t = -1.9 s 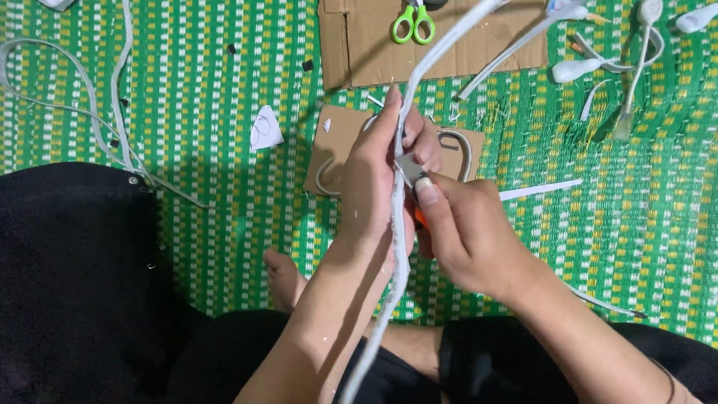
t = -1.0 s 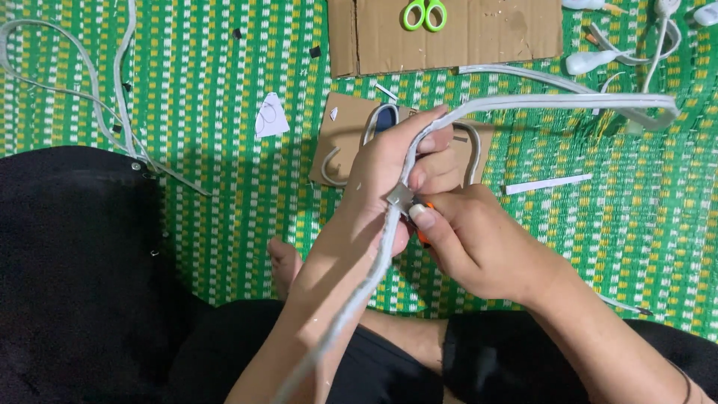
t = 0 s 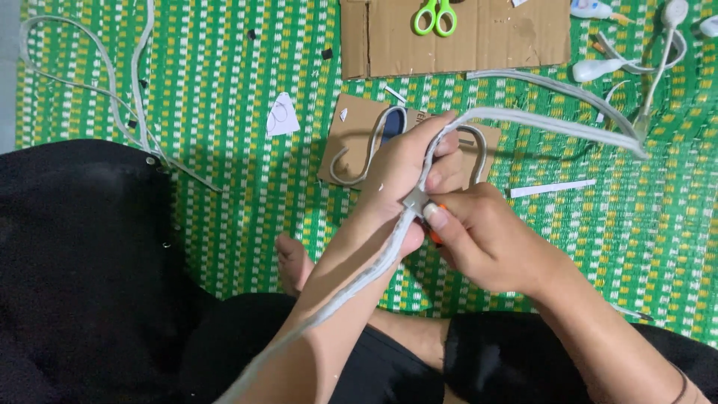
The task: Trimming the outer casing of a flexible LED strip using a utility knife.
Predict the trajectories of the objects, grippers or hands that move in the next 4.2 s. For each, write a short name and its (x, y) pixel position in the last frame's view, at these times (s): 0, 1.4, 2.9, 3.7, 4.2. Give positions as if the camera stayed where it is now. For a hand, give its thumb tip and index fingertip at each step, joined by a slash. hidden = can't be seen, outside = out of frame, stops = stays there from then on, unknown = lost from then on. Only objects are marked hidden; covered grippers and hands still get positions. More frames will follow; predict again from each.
translucent white LED strip: (455, 122) (476, 116) stops
orange and black utility knife: (439, 227) (469, 235) (457, 228) (461, 236) (459, 224)
left hand: (446, 115)/(443, 147) (466, 106)/(457, 149) (464, 107)/(454, 151) (461, 102)/(456, 147) (464, 99)/(476, 153)
right hand: (433, 216)/(450, 248) (459, 199)/(457, 237) stops

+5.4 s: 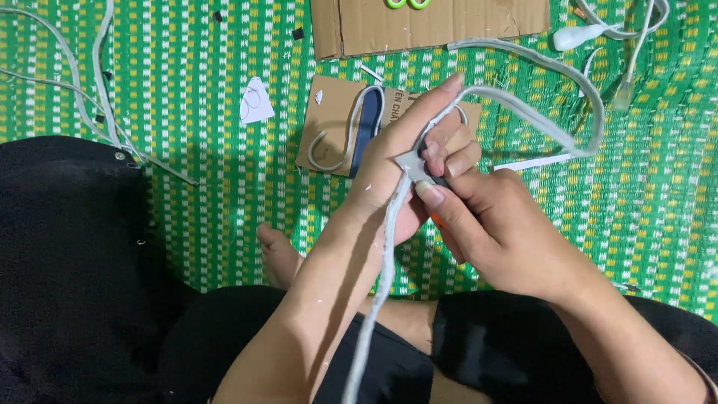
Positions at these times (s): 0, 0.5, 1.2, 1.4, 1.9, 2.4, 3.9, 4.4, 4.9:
translucent white LED strip: (451, 105) (445, 104) (456, 119) (443, 112) (416, 111) (443, 131) (438, 143) (434, 153) (429, 158)
orange and black utility knife: (440, 220) (437, 224) (437, 230) (451, 221) (461, 209) (499, 178) (443, 222) (444, 228) (445, 232)
left hand: (448, 88)/(428, 136) (439, 89)/(408, 146) (450, 104)/(421, 153) (439, 90)/(411, 151) (407, 70)/(423, 120) (441, 94)/(477, 141) (450, 91)/(443, 155) (450, 98)/(444, 160) (451, 102)/(434, 162)
right hand: (431, 198)/(442, 236) (431, 203)/(443, 240) (412, 231)/(412, 247) (434, 218)/(445, 249) (421, 212)/(422, 211) (452, 171)/(451, 179) (434, 193)/(435, 230) (438, 200)/(431, 221) (436, 206)/(437, 238)

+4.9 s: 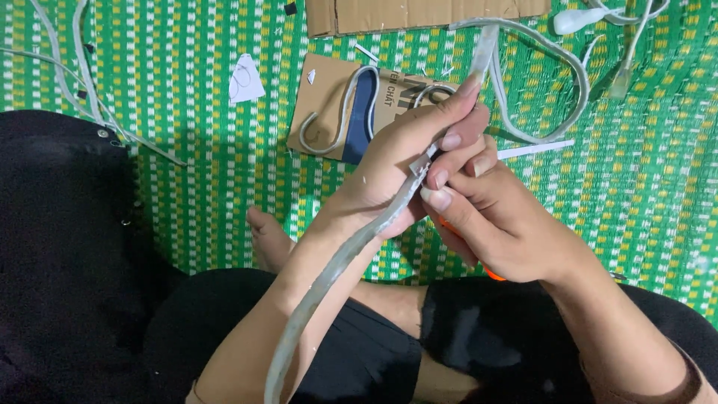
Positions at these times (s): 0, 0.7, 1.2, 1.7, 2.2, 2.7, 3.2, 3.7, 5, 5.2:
translucent white LED strip: (438, 144) (436, 140) (438, 132) (430, 157) (425, 124) (439, 119) (460, 117) (475, 125) stops
orange and black utility knife: (447, 223) (455, 235) (445, 240) (426, 251) (457, 208) (480, 191) (475, 200) (462, 208) (453, 206) (455, 208)
left hand: (466, 82)/(442, 148) (449, 81)/(451, 146) (459, 72)/(444, 148) (472, 90)/(436, 144) (432, 57)/(432, 134) (429, 67)/(451, 126) (464, 81)/(486, 134) (477, 101)/(491, 153) (471, 107)/(478, 150) (474, 107)/(472, 155)
right hand: (439, 195)/(438, 229) (436, 194)/(431, 232) (431, 196)/(435, 245) (414, 221)/(420, 258) (426, 223)/(421, 210) (435, 181)/(431, 169) (490, 143)/(452, 200) (462, 164)/(455, 214) (455, 166)/(451, 212) (455, 164)/(451, 210)

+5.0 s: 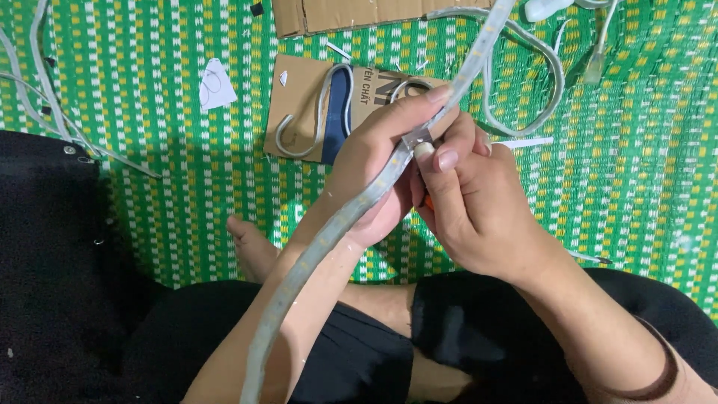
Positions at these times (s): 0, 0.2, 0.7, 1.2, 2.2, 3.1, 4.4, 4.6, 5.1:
translucent white LED strip: (440, 114) (445, 114) (441, 110) (445, 109) (440, 113) (433, 116) (434, 119) (435, 118) (410, 95)
orange and black utility knife: (427, 199) (430, 201) (430, 214) (437, 195) (427, 197) (423, 197) (430, 196) (429, 200) (414, 202)
left hand: (436, 95)/(445, 141) (439, 95)/(439, 146) (436, 94)/(422, 143) (436, 92)/(469, 120) (434, 92)/(441, 129) (432, 93)/(433, 134) (437, 91)/(432, 136) (436, 93)/(430, 140) (404, 67)/(395, 130)
right hand: (427, 158)/(427, 205) (427, 156)/(426, 203) (426, 168)/(423, 224) (445, 140)/(427, 197) (428, 148)/(425, 202) (425, 157)/(429, 210) (377, 203)/(410, 193) (380, 207)/(411, 197) (413, 169)/(388, 186)

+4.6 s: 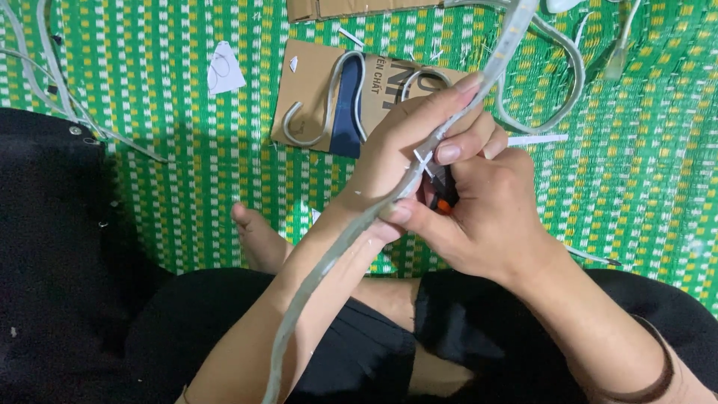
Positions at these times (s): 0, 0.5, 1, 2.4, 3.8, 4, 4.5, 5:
translucent white LED strip: (462, 113) (437, 88) (446, 107) (481, 109) (464, 102) (454, 104) stops
orange and black utility knife: (444, 198) (431, 199) (436, 214) (459, 192) (436, 231) (434, 231) (428, 225) (436, 222)
left hand: (464, 87)/(455, 136) (433, 57)/(418, 125) (448, 79)/(431, 119) (485, 76)/(499, 128) (455, 81)/(462, 134) (447, 80)/(440, 138) (445, 83)/(443, 127) (444, 84)/(455, 149)
right hand: (394, 203)/(426, 193) (433, 166)/(405, 182) (427, 170)/(419, 219) (529, 139)/(438, 119) (432, 191)/(403, 185) (428, 188)/(410, 224) (415, 187)/(408, 222) (439, 175)/(417, 217)

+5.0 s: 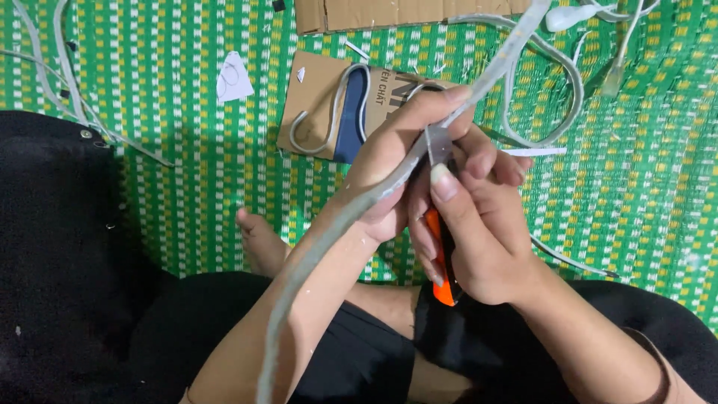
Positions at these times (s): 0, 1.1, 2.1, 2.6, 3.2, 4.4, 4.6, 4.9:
translucent white LED strip: (458, 111) (436, 114) (421, 102) (440, 108) (468, 124) (469, 112) (466, 109) (465, 102)
orange and black utility knife: (439, 227) (418, 198) (441, 211) (471, 201) (462, 203) (442, 201) (435, 202) (441, 203)
left hand: (452, 92)/(461, 156) (440, 92)/(435, 127) (422, 59)/(447, 97) (440, 72)/(442, 141) (467, 90)/(470, 155) (444, 103)/(481, 121) (452, 95)/(488, 139) (461, 81)/(486, 157)
right hand: (443, 180)/(420, 221) (408, 191)/(412, 238) (391, 206)/(405, 201) (484, 155)/(449, 199) (486, 147)/(459, 202) (450, 151)/(430, 208) (440, 156)/(413, 178) (446, 152)/(423, 162)

